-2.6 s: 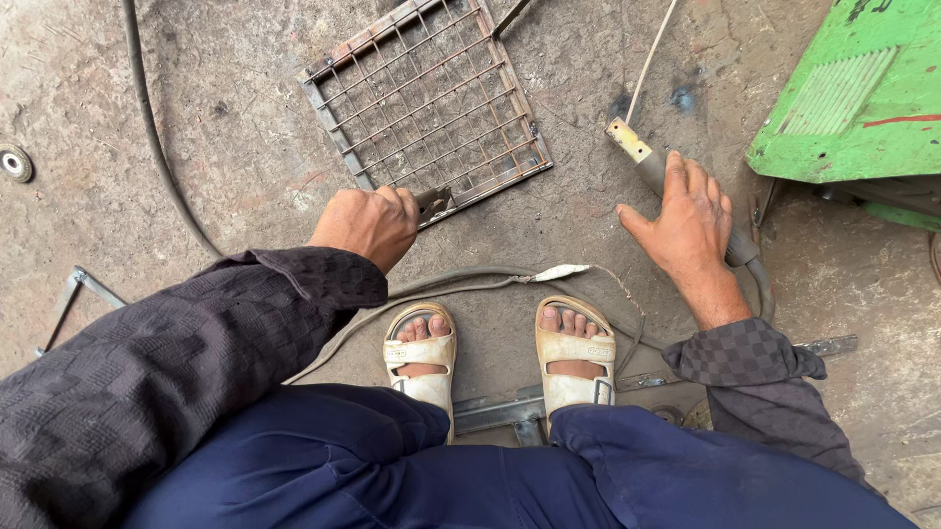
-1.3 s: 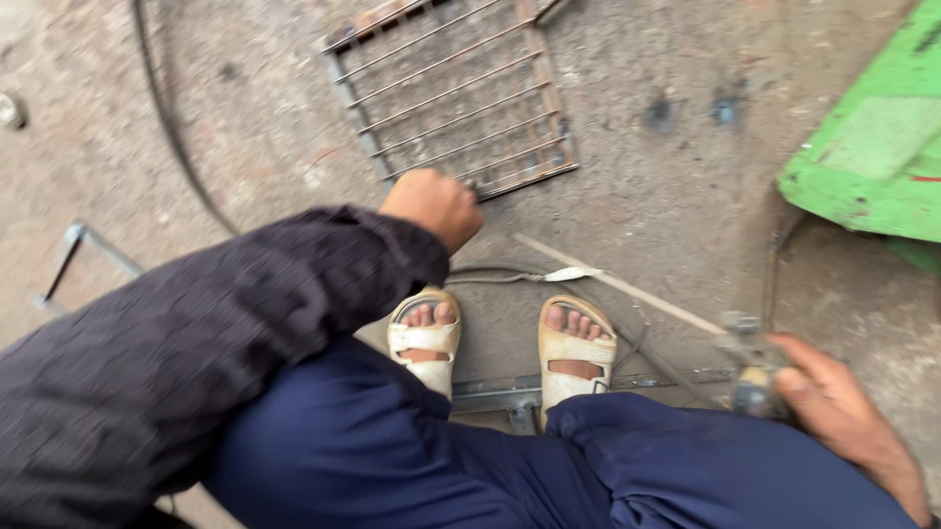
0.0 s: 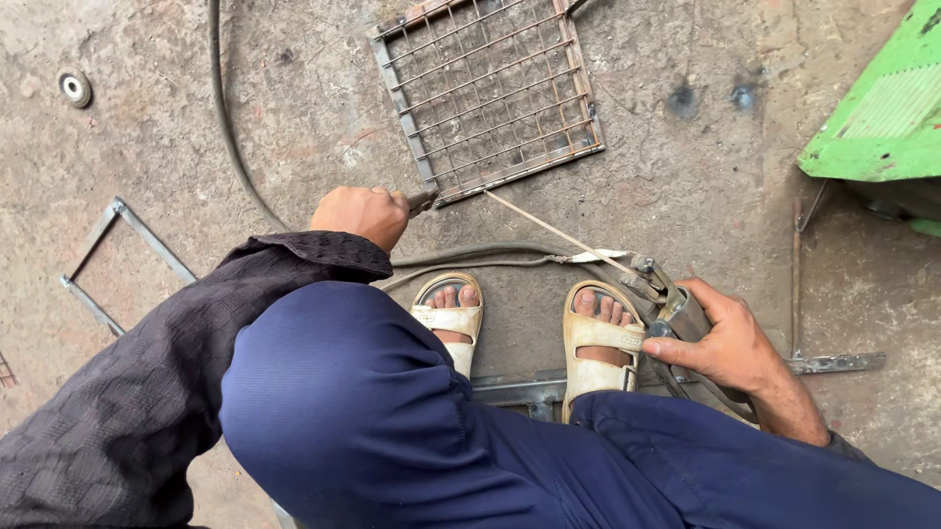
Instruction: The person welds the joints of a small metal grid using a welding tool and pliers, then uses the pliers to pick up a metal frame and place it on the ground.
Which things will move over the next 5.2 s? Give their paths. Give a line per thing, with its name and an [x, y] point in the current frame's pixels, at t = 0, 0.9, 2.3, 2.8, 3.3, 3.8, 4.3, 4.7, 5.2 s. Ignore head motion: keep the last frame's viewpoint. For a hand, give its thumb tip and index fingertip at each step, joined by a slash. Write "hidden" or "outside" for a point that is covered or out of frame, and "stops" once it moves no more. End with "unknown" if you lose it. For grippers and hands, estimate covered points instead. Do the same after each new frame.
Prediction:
red-handled pliers: [416, 201] [415, 209] [415, 201] [419, 199] [418, 198] [413, 204] [454, 178] [474, 186] [478, 181]
welding electrode holder with rod: [681, 316] [677, 306] [602, 290] [614, 290] [615, 289] [650, 293] [695, 309] [705, 315] [702, 301]
left hand: [387, 216]/[382, 206] [387, 239]/[385, 229] [396, 230]/[391, 219] [396, 218]/[393, 216] [395, 217]/[392, 221] [387, 234]/[385, 225] [430, 203]/[430, 200] [450, 212]/[452, 204] [459, 202]/[445, 196]
right hand: [651, 346]/[662, 304] [649, 335]/[658, 290] [576, 314]/[585, 288] [591, 312]/[597, 284] [589, 311]/[598, 282] [620, 308]/[632, 281] [661, 325]/[678, 298] [673, 333]/[691, 301] [669, 321]/[686, 285]

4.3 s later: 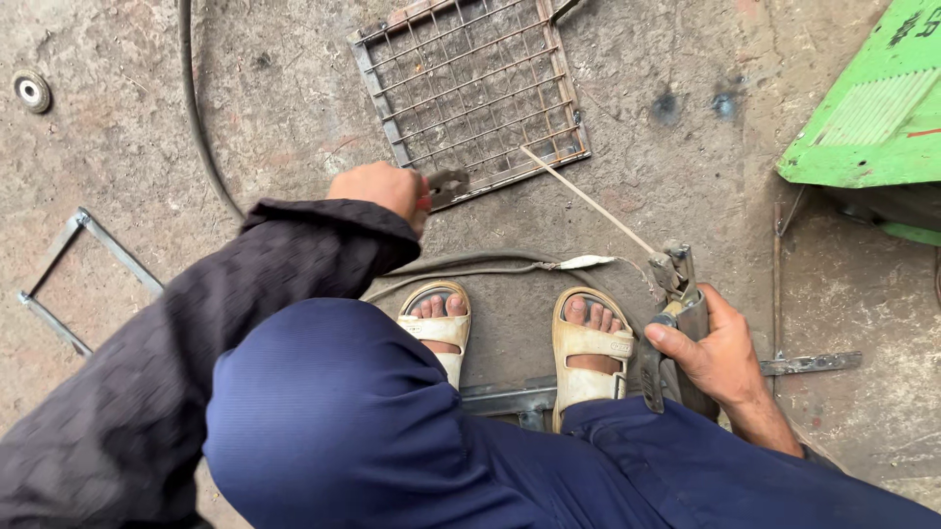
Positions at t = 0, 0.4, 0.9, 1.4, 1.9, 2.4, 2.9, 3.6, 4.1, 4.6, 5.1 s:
red-handled pliers: [438, 185] [459, 192] [463, 187] [471, 175] [472, 172] [476, 170] [471, 178] [511, 172] [513, 167] [519, 166] [513, 159]
welding electrode holder with rod: [682, 313] [692, 319] [688, 304] [683, 291] [689, 290] [688, 292] [719, 307] [758, 341] [761, 325] [737, 286] [728, 287]
left hand: [414, 211]/[414, 208] [435, 220]/[437, 211] [444, 208]/[429, 203] [452, 211]/[441, 197] [452, 208]/[443, 194] [459, 213]/[444, 194] [457, 212]/[442, 195] [489, 205]/[489, 195] [490, 198]/[489, 192] [499, 205]/[490, 189] [500, 202]/[485, 185]
right hand: [649, 329]/[665, 302] [661, 338]/[678, 304] [657, 325]/[672, 288] [653, 321]/[664, 280] [661, 317]/[673, 273] [658, 317]/[669, 277] [685, 328]/[704, 292] [718, 354]/[743, 334] [724, 339]/[749, 321] [703, 300]/[724, 267] [704, 312]/[719, 272]

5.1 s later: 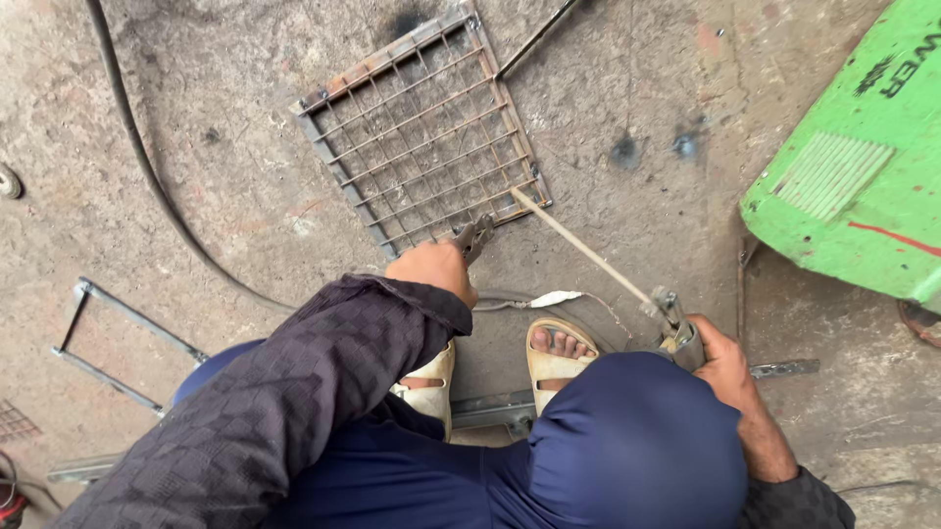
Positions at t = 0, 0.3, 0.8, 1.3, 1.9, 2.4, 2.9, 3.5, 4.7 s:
right hand: [657, 365]/[674, 322] [665, 371]/[672, 326] [658, 366]/[666, 331] [655, 362]/[661, 336] [660, 361]/[664, 335] [652, 360]/[659, 337] [673, 356]/[675, 327] [654, 359]/[658, 333] [645, 363]/[651, 335]

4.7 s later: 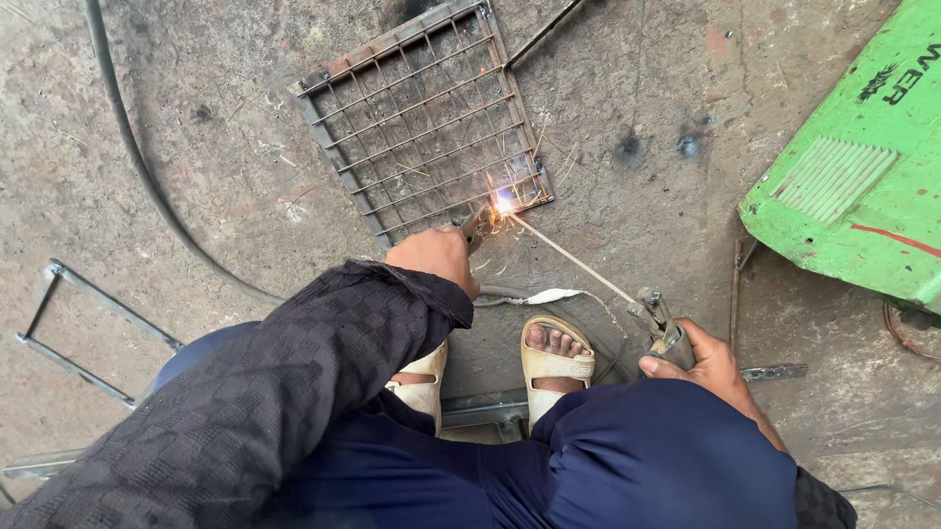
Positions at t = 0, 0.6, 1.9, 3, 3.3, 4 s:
red-handled pliers: [470, 232] [473, 232] [472, 232] [468, 196] [352, 262] [389, 274]
welding electrode holder with rod: [670, 344] [675, 345] [683, 351] [700, 391] [677, 380] [599, 366]
left hand: [464, 278]/[449, 254] [463, 284]/[448, 259] [459, 277]/[447, 256] [447, 203]/[434, 196] [347, 285]/[331, 268] [379, 302]/[371, 281]
right hand: [643, 362]/[649, 335] [651, 361]/[658, 340] [665, 366]/[664, 338] [685, 402]/[688, 369] [660, 384]/[669, 366] [581, 375]/[589, 357]

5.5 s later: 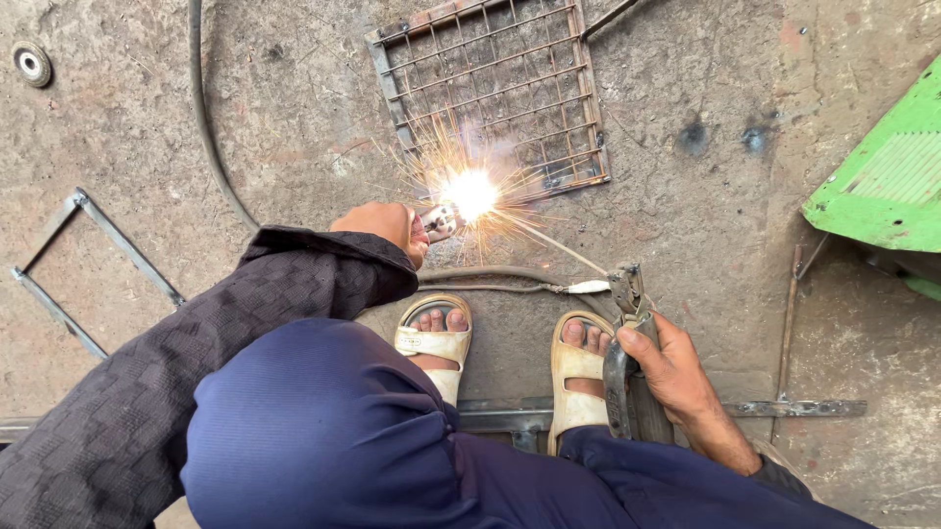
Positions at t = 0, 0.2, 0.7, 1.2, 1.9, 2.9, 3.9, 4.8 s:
red-handled pliers: [434, 225] [434, 225] [434, 224] [438, 223] [438, 223] [437, 223] [578, 189] [592, 179]
welding electrode holder with rod: [637, 335] [636, 333] [633, 337] [663, 337] [656, 336] [682, 338] [740, 363] [744, 363]
left hand: [417, 247]/[411, 243] [415, 263]/[414, 243] [419, 248]/[414, 238] [418, 253]/[415, 242] [422, 248]/[411, 241] [416, 252]/[412, 241] [551, 214]/[538, 197] [563, 212]/[554, 194]
right hand: [624, 331]/[611, 322] [626, 335]/[616, 329] [621, 336]/[616, 327] [651, 339]/[645, 327] [643, 333]/[636, 325] [677, 337]/[666, 325] [726, 365]/[720, 353] [727, 365]/[727, 362]

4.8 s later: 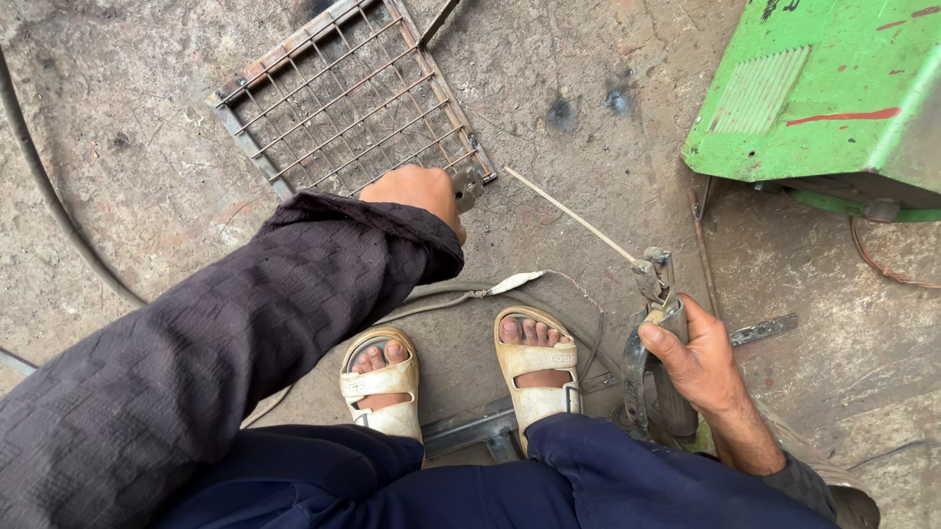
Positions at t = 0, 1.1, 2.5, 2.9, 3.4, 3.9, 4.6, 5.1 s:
red-handled pliers: [463, 190] [468, 189] [473, 179] [473, 178] [474, 177] [473, 176] [465, 188] [217, 110]
welding electrode holder with rod: [662, 322] [656, 318] [676, 283] [680, 283] [689, 282] [683, 280] [690, 270] [655, 292]
left hand: [443, 231]/[433, 213] [455, 235]/[445, 208] [461, 228]/[452, 214] [468, 232]/[457, 220] [463, 231]/[453, 220] [465, 227]/[451, 212] [450, 221]/[437, 206] [201, 140]/[198, 134]
right hand: [644, 330]/[649, 324] [638, 328]/[642, 317] [675, 275]/[655, 281] [684, 261]/[655, 275] [698, 273]/[666, 276] [689, 268]/[661, 270] [665, 296]/[693, 243] [613, 317]/[679, 266]

